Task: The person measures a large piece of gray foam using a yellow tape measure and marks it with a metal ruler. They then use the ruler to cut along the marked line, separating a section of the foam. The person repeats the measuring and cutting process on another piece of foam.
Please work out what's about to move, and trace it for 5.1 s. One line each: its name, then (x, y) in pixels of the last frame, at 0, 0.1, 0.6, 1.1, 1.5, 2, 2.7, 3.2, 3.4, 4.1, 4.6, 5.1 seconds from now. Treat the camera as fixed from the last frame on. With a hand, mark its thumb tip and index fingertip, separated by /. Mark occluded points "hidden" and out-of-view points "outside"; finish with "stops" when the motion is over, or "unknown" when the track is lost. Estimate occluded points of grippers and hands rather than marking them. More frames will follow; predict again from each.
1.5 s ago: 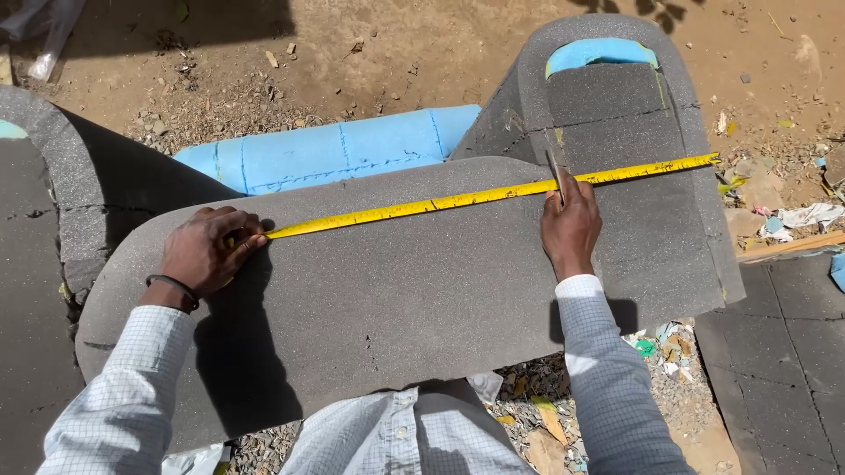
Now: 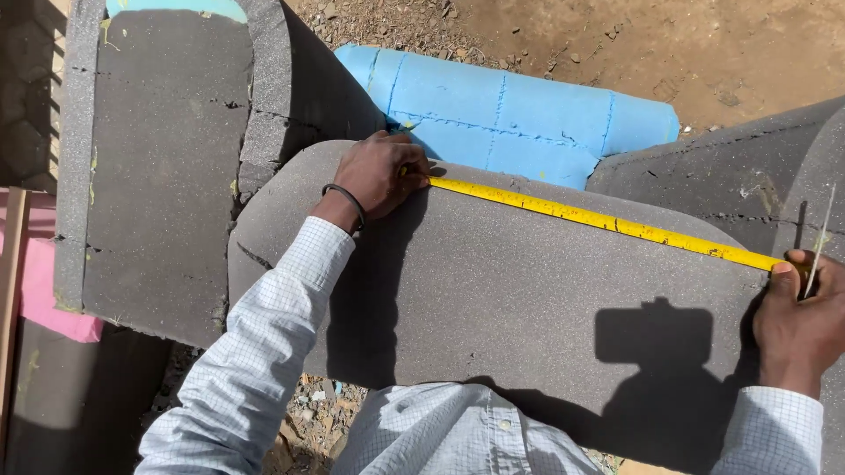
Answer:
yellow tape measure: (588, 219) (586, 217) (639, 223) (599, 211) (610, 208) (601, 208) (594, 211) (592, 211) (592, 211) (585, 185) (586, 190) (596, 213)
thin metal ruler-like blade: (819, 251) (812, 243) (570, 193) (697, 239) (666, 320) (623, 260) (562, 274) (550, 303) (544, 308) (545, 307) (551, 306) (536, 345)
left hand: (428, 178)/(424, 175) (428, 181)/(425, 176) (422, 183)/(421, 181) (423, 179)/(419, 180) (425, 183)/(420, 178) (427, 183)/(421, 178) (421, 192)/(419, 189) (422, 191)/(418, 190) (423, 189)/(417, 187) (421, 150)/(422, 155) (421, 155)/(422, 158) (414, 183)/(416, 188)
right hand: (782, 263)/(794, 258) (779, 255)/(791, 253) (560, 200)/(558, 191) (729, 220)/(680, 250) (589, 289)/(576, 301) (588, 227)/(586, 225) (542, 242)/(541, 233) (530, 259)/(530, 233) (526, 264)/(526, 233) (525, 261)/(520, 230) (526, 261)/(520, 229) (514, 287)/(513, 258)

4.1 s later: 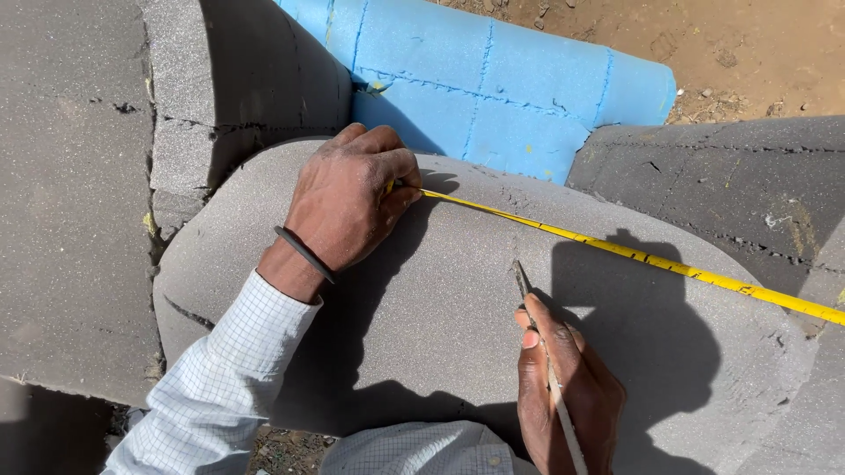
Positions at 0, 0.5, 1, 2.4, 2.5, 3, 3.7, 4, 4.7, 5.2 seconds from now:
yellow tape measure: (614, 248) (614, 256) (624, 284) (662, 330) (674, 334) (643, 311) (639, 310) (638, 312) (644, 276) (658, 273)
thin metal ruler-like blade: (561, 406) (568, 407) (550, 455) outside outside outside (530, 457) (528, 455) (555, 414) (579, 333)
left hand: (405, 181)/(406, 191) (404, 188)/(406, 195) (396, 225)/(399, 234) (391, 268)/(399, 266) (393, 262)/(404, 259) (403, 238)/(404, 236) (405, 239)/(406, 237) (404, 241)/(406, 238) (420, 184)/(421, 187) (415, 179)/(421, 190)
right hand: (535, 337)/(530, 299) (536, 339)/(531, 299) (522, 374)/(522, 339) (559, 436)/(561, 391) (558, 437)/(559, 391) (532, 395)/(539, 359) (513, 372)/(519, 335) (513, 369)/(517, 332) (535, 339)/(538, 303) (539, 264)/(539, 230)

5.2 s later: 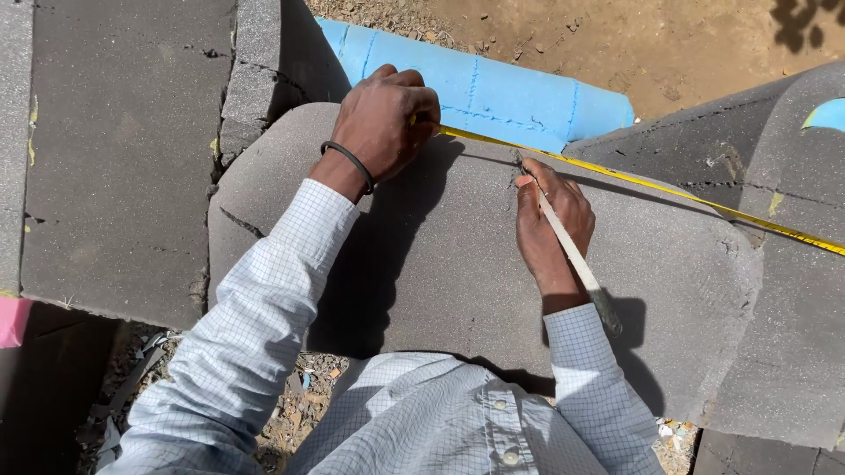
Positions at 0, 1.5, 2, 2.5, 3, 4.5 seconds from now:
yellow tape measure: (621, 175) (619, 173) (637, 297) (616, 362) (594, 372) (566, 362)
thin metal ruler-like blade: (565, 240) (619, 301) outside outside outside (504, 464)
left hand: (427, 120)/(433, 126) (431, 139)/(425, 139) (408, 264)/(399, 270) (394, 321)/(392, 315) (377, 330)/(384, 322) (387, 322)/(387, 320)
right hand: (528, 184)/(526, 157) (579, 246)/(565, 227) (620, 409)/(597, 350) outside/(607, 411) (570, 465)/(559, 418) (481, 412)/(480, 378)

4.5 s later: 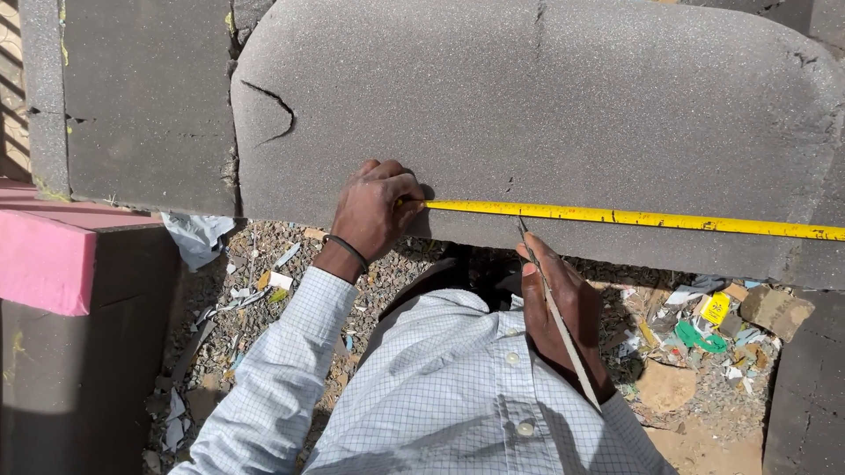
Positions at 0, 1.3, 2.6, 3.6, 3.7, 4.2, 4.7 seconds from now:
yellow tape measure: (618, 216) (624, 195) (699, 168) (684, 127) (682, 124) (662, 118) (660, 115)
thin metal ruler-like blade: (557, 317) (555, 312) (634, 372) (628, 327) (622, 314) (565, 230) (563, 240)
left hand: (418, 204)/(418, 201) (421, 171)/(423, 169) (447, 184)/(445, 185) (442, 110)/(447, 111) (442, 103)/(446, 101) (451, 98)/(451, 97) (452, 100)/(448, 99)
right hand: (527, 267)/(522, 235) (529, 270)/(525, 236) (602, 289)/(585, 244) (591, 257)/(582, 221) (582, 244)/(577, 205) (539, 169)/(540, 135) (539, 178)/(538, 146)

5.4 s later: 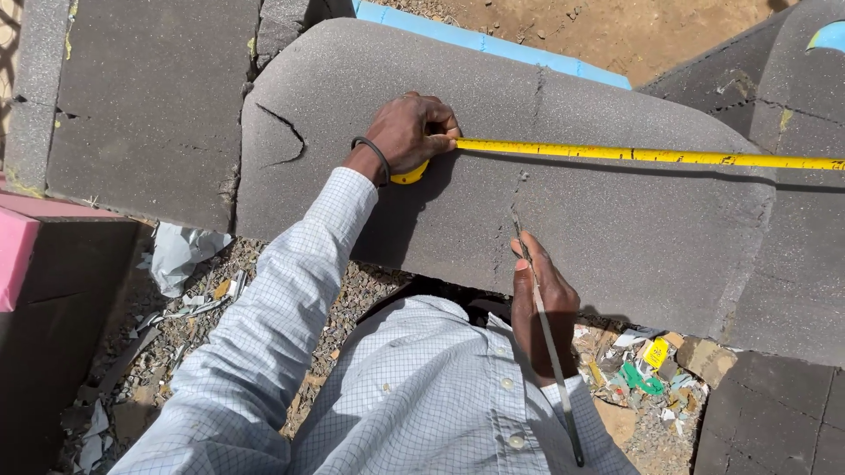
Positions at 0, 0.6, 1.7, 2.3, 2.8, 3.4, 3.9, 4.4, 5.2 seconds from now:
yellow tape measure: (631, 154) (647, 138) (502, 112) (497, 59) (462, 74) (428, 95) (404, 123) (386, 148) (443, 85)
thin metal ruler-like blade: (544, 323) (577, 356) (603, 201) (560, 272) (559, 263) (565, 234) (534, 379) (528, 354) (508, 438)
left hand: (450, 142)/(447, 142) (455, 135)/(444, 137) (392, 160)/(383, 172) (393, 155)/(377, 177) (380, 166)/(377, 169) (393, 150)/(377, 176) (396, 141)/(377, 168) (400, 141)/(376, 161) (400, 141)/(383, 162)
right hand: (524, 263)/(524, 230) (539, 286)/(524, 262) (570, 141)/(569, 123) (537, 214)/(539, 187) (540, 206)/(543, 178) (550, 175)/(553, 149) (515, 322)/(518, 291) (513, 303)/(519, 272) (488, 393)/(487, 359)

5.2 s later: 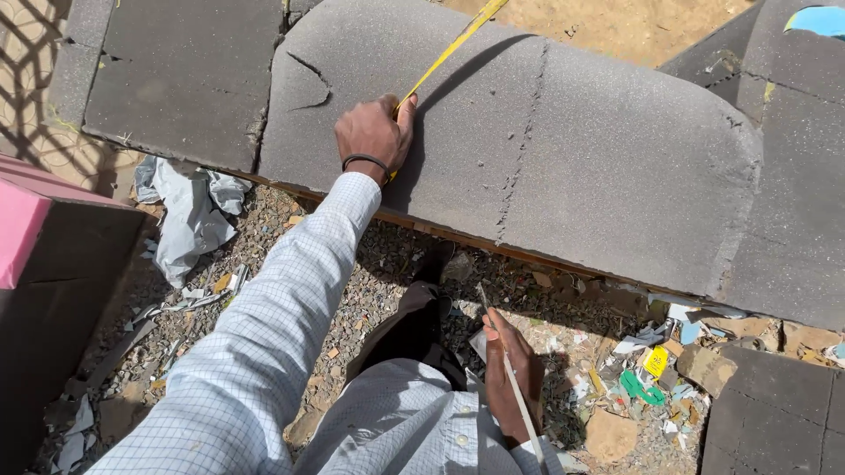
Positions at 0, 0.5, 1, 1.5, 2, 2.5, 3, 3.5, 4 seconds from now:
yellow tape measure: (456, 45) (492, 22) (501, 1) (485, 23) (487, 10) (495, 3) (489, 5) (478, 17) (470, 26)
thin metal ruler-like blade: (512, 380) (556, 179) (552, 148) (554, 98) (562, 96) (557, 94) (550, 83) (546, 99) (543, 111)
right hand: (493, 334)/(492, 308) (545, 198)/(543, 201) (551, 160)/(564, 122) (561, 102)/(556, 73) (564, 102)/(588, 61) (558, 113)/(571, 76) (553, 107)/(558, 74) (549, 124)/(559, 96) (546, 137)/(551, 109)

